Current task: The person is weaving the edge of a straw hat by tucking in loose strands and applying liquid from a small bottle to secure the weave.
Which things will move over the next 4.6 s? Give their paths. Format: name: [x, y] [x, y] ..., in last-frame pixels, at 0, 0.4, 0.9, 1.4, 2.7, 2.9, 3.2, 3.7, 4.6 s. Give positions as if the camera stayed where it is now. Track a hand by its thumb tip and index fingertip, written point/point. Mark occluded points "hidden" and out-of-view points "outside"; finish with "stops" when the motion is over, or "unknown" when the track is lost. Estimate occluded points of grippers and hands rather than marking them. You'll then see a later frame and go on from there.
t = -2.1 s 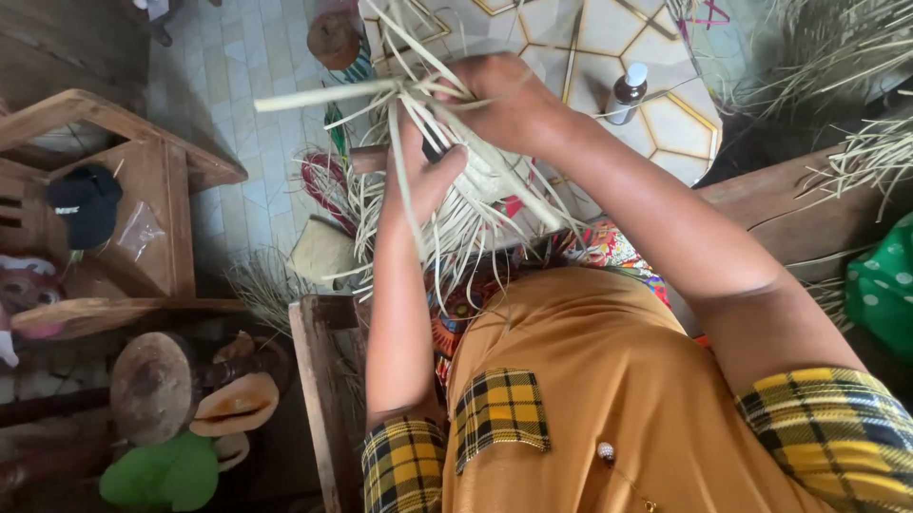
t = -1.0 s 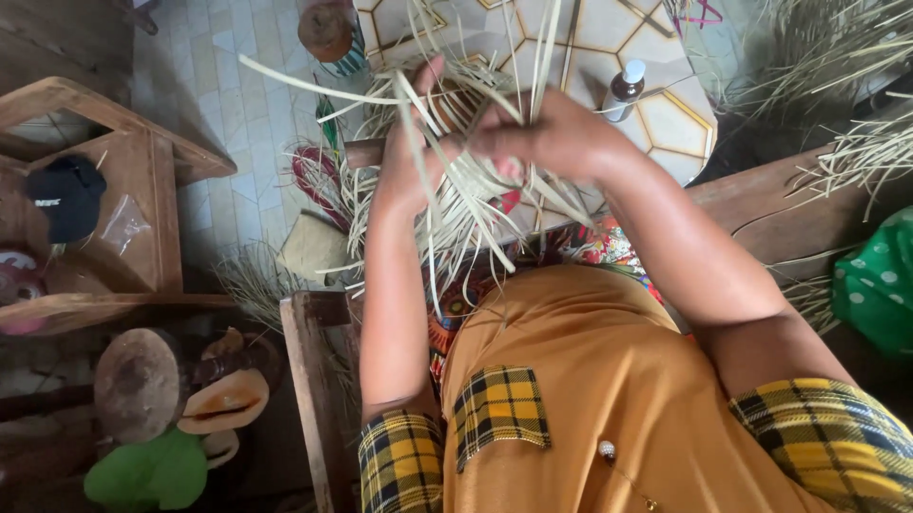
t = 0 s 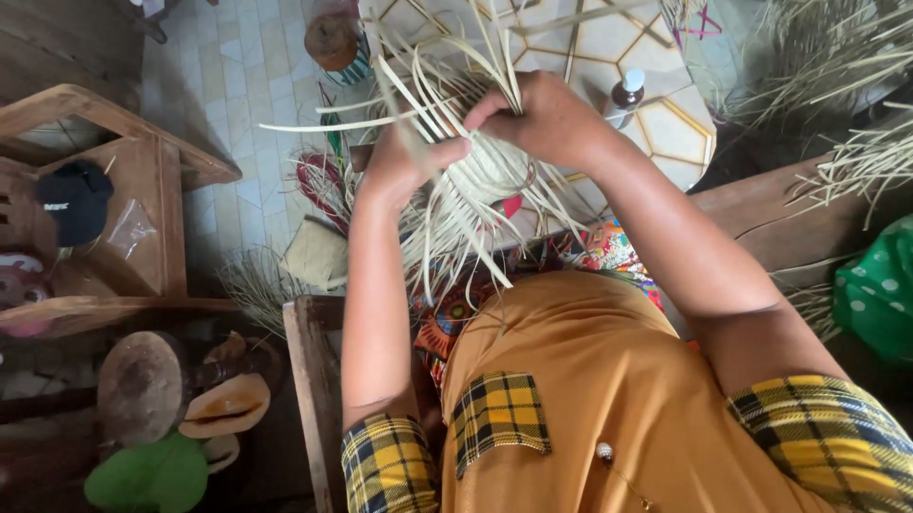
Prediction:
left hand: [471, 150]/[412, 110] [472, 155]/[440, 51] [474, 140]/[400, 34] [474, 144]/[423, 57] [481, 143]/[404, 116] [472, 147]/[463, 71] [471, 145]/[463, 91] [471, 150]/[469, 127] [470, 141]/[454, 80]
right hand: [482, 124]/[469, 131] [486, 129]/[469, 133] [469, 135]/[465, 135] [471, 153]/[467, 140] [497, 171]/[521, 177] [510, 165]/[507, 126] [496, 158]/[492, 147] [458, 101]/[454, 123] [458, 109]/[456, 114]

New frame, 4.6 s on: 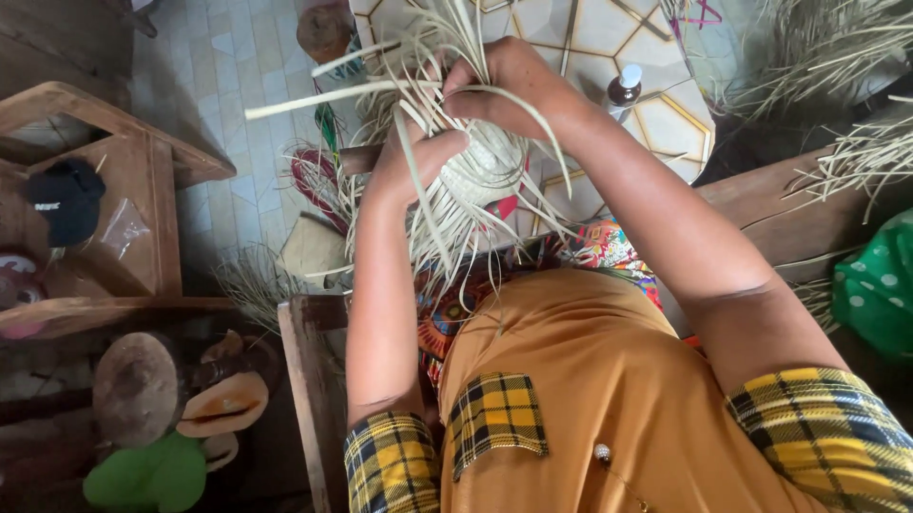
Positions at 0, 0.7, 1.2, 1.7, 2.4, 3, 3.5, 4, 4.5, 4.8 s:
left hand: [464, 140]/[446, 77] [469, 133]/[423, 48] [467, 139]/[430, 61] [468, 131]/[452, 61] [483, 112]/[442, 50] [467, 123]/[435, 73] [479, 127]/[473, 90] [479, 118]/[477, 72] [477, 125]/[469, 93] [480, 124]/[470, 85]
right hand: [451, 108]/[449, 113] [476, 121]/[473, 103] [485, 123]/[479, 144] [455, 46]/[442, 51] [472, 83]/[483, 80] [497, 177]/[511, 170] [493, 113]/[492, 140] [457, 27]/outside [472, 94]/[483, 94] [479, 70]/[476, 72]

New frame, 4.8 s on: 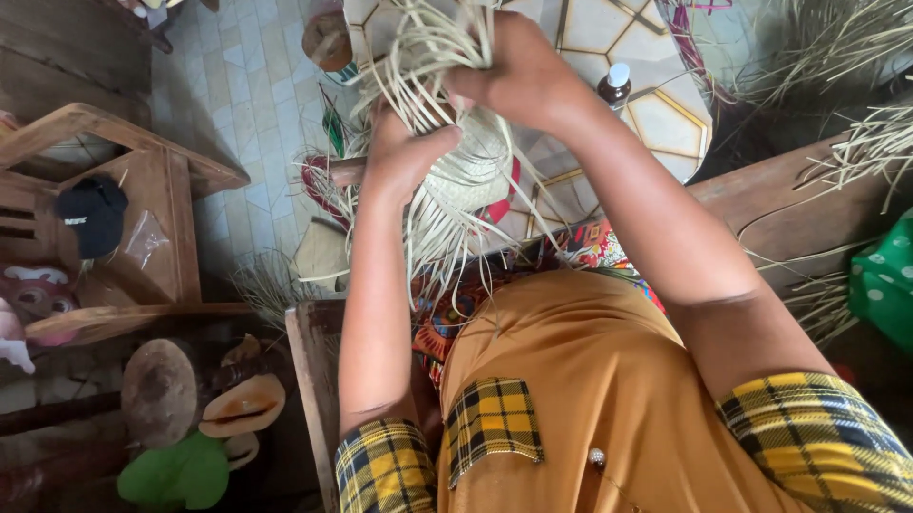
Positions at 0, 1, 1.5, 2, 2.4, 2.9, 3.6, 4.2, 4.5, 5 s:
left hand: [458, 137]/[447, 100] [455, 131]/[450, 64] [461, 127]/[453, 111] [455, 126]/[451, 86] [460, 129]/[432, 65] [460, 119]/[443, 65] [464, 114]/[448, 93] [456, 112]/[419, 16] [452, 117]/[418, 12] [456, 113]/[407, 19]
right hand: [450, 87]/[447, 89] [478, 139]/[494, 166] [445, 99]/[459, 123] [459, 107]/[470, 110] [438, 71]/[433, 78] [483, 105]/[483, 96] [457, 90]/[456, 102] [462, 103]/[459, 84] [449, 99]/[452, 91] [454, 99]/[454, 99]

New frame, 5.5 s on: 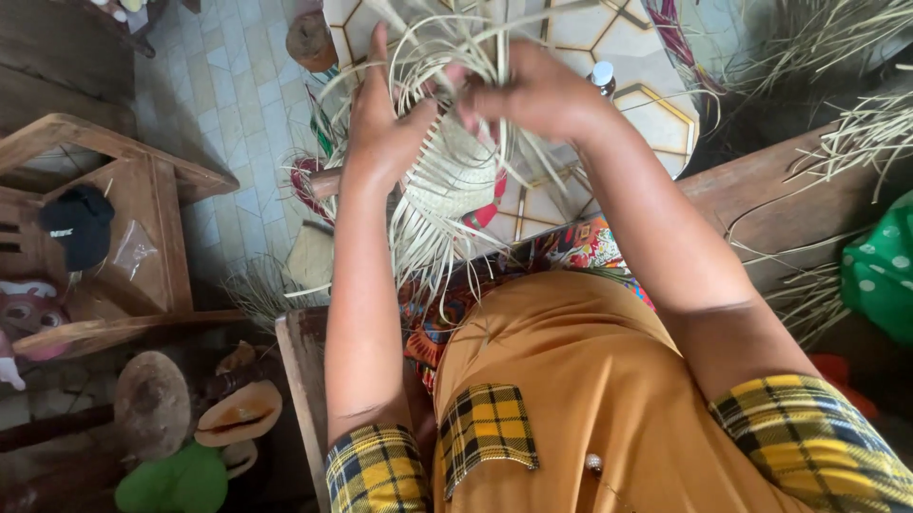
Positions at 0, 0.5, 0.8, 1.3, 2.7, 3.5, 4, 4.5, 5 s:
left hand: [431, 102]/[375, 20] [443, 117]/[388, 21] [464, 113]/[390, 18] [439, 103]/[415, 69] [444, 102]/outside [442, 102]/[409, 4] [420, 90]/outside [419, 65]/[443, 54] [417, 69]/[408, 1]
right hand: [452, 91]/[465, 111] [494, 146]/[509, 139] [456, 123]/[486, 142] [421, 76]/[418, 62] [487, 79]/[482, 57] [466, 91]/[457, 94] [470, 72]/[462, 53] [455, 87]/[452, 70] [434, 91]/[438, 87]

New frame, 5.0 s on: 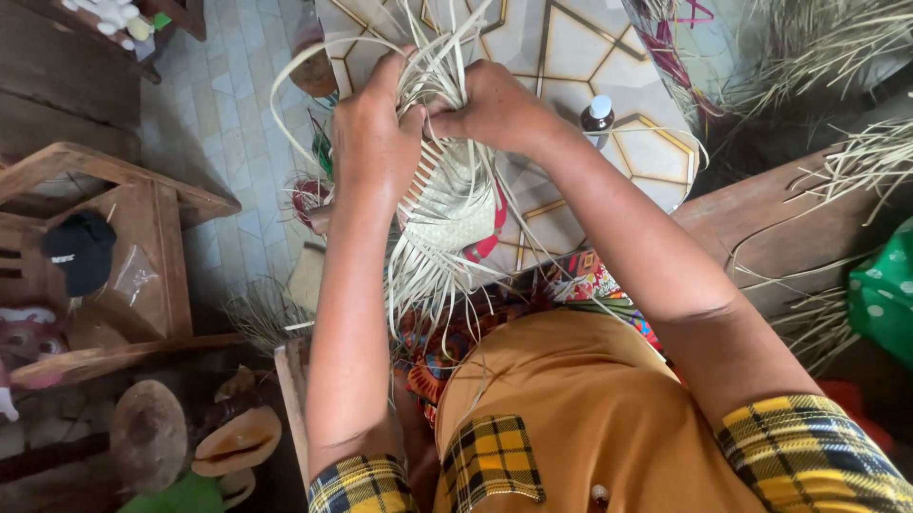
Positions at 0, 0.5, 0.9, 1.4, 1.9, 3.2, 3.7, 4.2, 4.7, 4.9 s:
partly woven straw hat: [452, 194] [450, 201] [451, 202] [453, 203] [446, 211] [443, 206] [423, 222] [411, 246] [405, 247] [421, 230]
left hand: [417, 111]/[409, 47] [447, 138]/[364, 36] [450, 134]/[382, 33] [461, 130]/[389, 33] [435, 154]/[433, 14] [216, 195]/[145, 202] [387, 259]/[383, 249] [377, 271]/[380, 265] [293, 348]/[281, 330] [345, 294]/[349, 282]
right hand: [435, 130]/[439, 126] [433, 107]/[439, 109] [444, 134]/[447, 123] [437, 99]/[427, 94] [535, 122]/[486, 133] [674, 193]/[631, 167] [429, 216]/[426, 160] [372, 241]/[379, 156] [378, 243]/[379, 154] [454, 152]/[448, 121]

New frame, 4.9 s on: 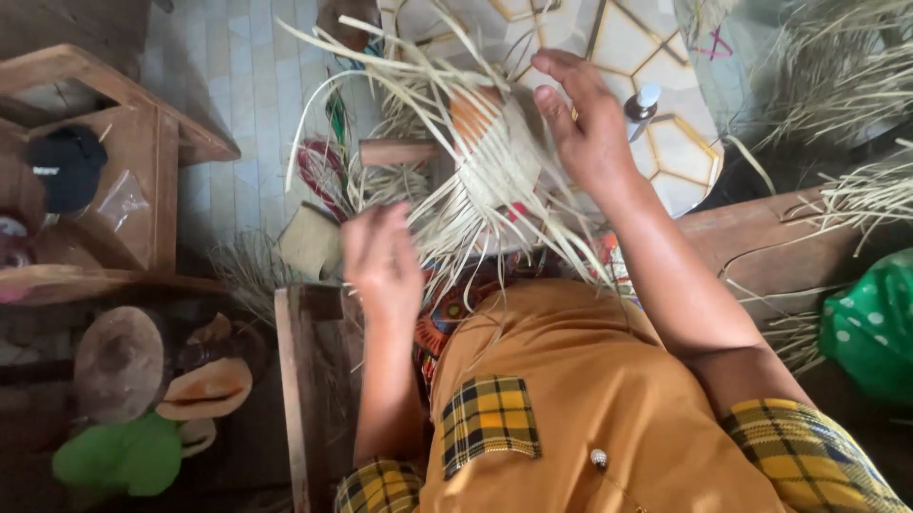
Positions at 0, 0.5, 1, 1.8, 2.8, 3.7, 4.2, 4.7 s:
partly woven straw hat: [488, 165] [510, 146] [497, 158] [476, 149] [513, 150] [488, 171] stops
long single straw strand: hidden hidden hidden hidden [299, 219] [295, 103] [504, 105] [330, 127]
left hand: [399, 218]/[406, 205] [460, 175]/[459, 179] [464, 174]/[457, 185] [533, 156]/[541, 122] [486, 91]/[491, 115] [63, 108]/[57, 78] [498, 100]/[510, 94] [146, 119]/[149, 85]
right hand: [543, 89]/[537, 62] [515, 80]/[505, 81] [520, 88]/[524, 98] [510, 88]/[511, 89] [575, 90]/[549, 101] [513, 109]/[510, 105] [508, 109]/[504, 102] [496, 158]/[495, 154]

